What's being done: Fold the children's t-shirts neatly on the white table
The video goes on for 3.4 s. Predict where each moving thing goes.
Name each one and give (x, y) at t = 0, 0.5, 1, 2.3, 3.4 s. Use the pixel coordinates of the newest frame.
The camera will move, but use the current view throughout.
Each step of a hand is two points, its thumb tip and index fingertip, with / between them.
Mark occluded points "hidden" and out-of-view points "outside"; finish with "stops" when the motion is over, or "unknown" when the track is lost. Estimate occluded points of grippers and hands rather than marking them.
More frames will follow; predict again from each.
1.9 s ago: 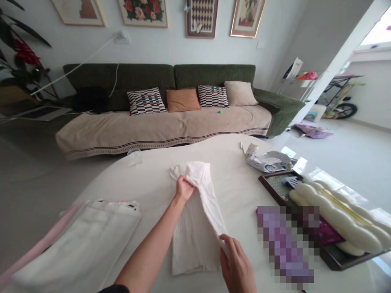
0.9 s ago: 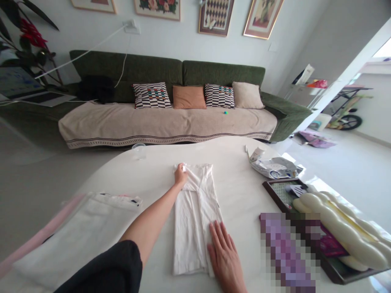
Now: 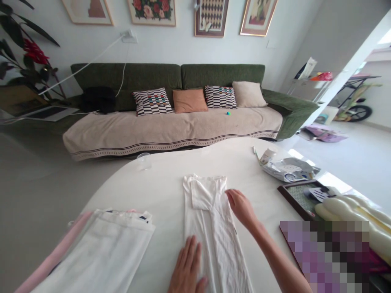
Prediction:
white t-shirt with colorful print: (214, 234) (213, 232) (210, 229) (210, 258) (210, 250)
left hand: (204, 276)/(204, 248) (199, 265)/(207, 254) (197, 264)/(207, 254) outside (221, 209)/(225, 210)
right hand: (229, 196)/(225, 197) (213, 174)/(217, 179) (204, 177)/(204, 175) (236, 224)/(234, 223) (231, 285)/(229, 292)

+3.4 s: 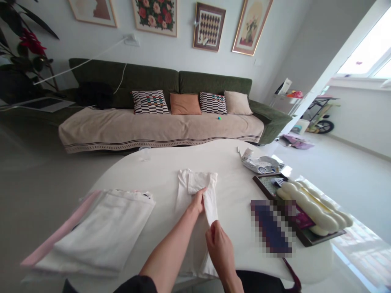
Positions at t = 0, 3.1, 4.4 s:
white t-shirt with colorful print: (199, 215) (197, 220) (196, 232)
left hand: (208, 188)/(212, 189) (212, 193)/(212, 180) (182, 211)/(182, 210)
right hand: (212, 232)/(211, 236) (210, 280)/(207, 259) (216, 216)/(214, 215)

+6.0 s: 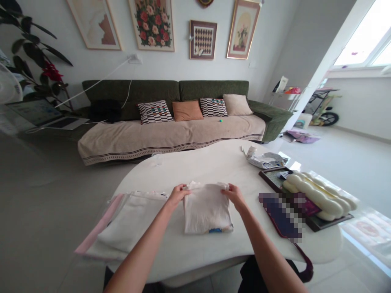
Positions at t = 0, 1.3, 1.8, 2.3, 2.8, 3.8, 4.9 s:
white t-shirt with colorful print: (207, 209) (213, 212) (222, 215) (214, 225) (214, 224) (224, 197) (235, 163)
left hand: (190, 192)/(190, 189) (195, 217)/(194, 204) (233, 282)/(236, 269) (206, 224)/(200, 207) (208, 228)/(202, 201) (199, 205)/(200, 194) (198, 206)/(200, 193)
right hand: (221, 189)/(222, 189) (209, 235)/(205, 223) (205, 215)/(207, 203) (218, 216)/(227, 204) (216, 211)/(226, 199) (211, 200)/(222, 191) (224, 169)/(229, 164)

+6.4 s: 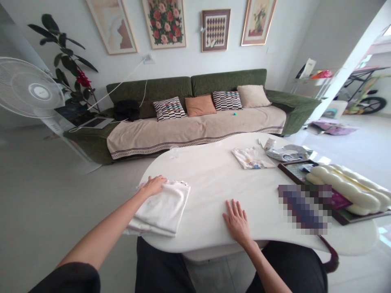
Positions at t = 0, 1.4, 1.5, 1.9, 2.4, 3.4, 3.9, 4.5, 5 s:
white number 7 jersey t-shirt: (162, 208) (186, 254) (215, 248) (230, 143) (222, 202) stops

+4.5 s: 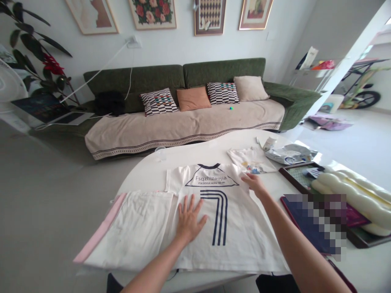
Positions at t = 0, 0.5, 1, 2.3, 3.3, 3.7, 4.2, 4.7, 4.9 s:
right hand: (244, 176)/(244, 178) (235, 186)/(236, 178) (223, 192)/(229, 180) unknown

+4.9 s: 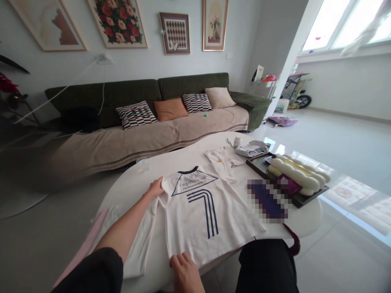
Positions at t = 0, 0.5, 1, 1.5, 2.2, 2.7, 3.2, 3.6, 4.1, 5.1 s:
white number 7 jersey t-shirt: (205, 212) (205, 211) (205, 210) (213, 210) (209, 210) (208, 209) (199, 206) (199, 211) (196, 209) (196, 209)
left hand: (163, 192)/(164, 178) (154, 185)/(153, 185) (162, 171)/(160, 173) (194, 167)/(191, 165) (197, 195)/(195, 184) (236, 188)/(232, 180) (195, 178)/(197, 176) (189, 182)/(187, 173) (200, 184)/(198, 175) (204, 256)/(201, 228)
right hand: (175, 275)/(170, 268) (179, 273)/(167, 262) (195, 251)/(191, 251) (214, 245)/(211, 229) (240, 227)/(242, 216) (243, 228)/(242, 225) (225, 242)/(216, 234) (219, 249)/(206, 232) (212, 226)/(205, 212) (205, 229)/(204, 211)

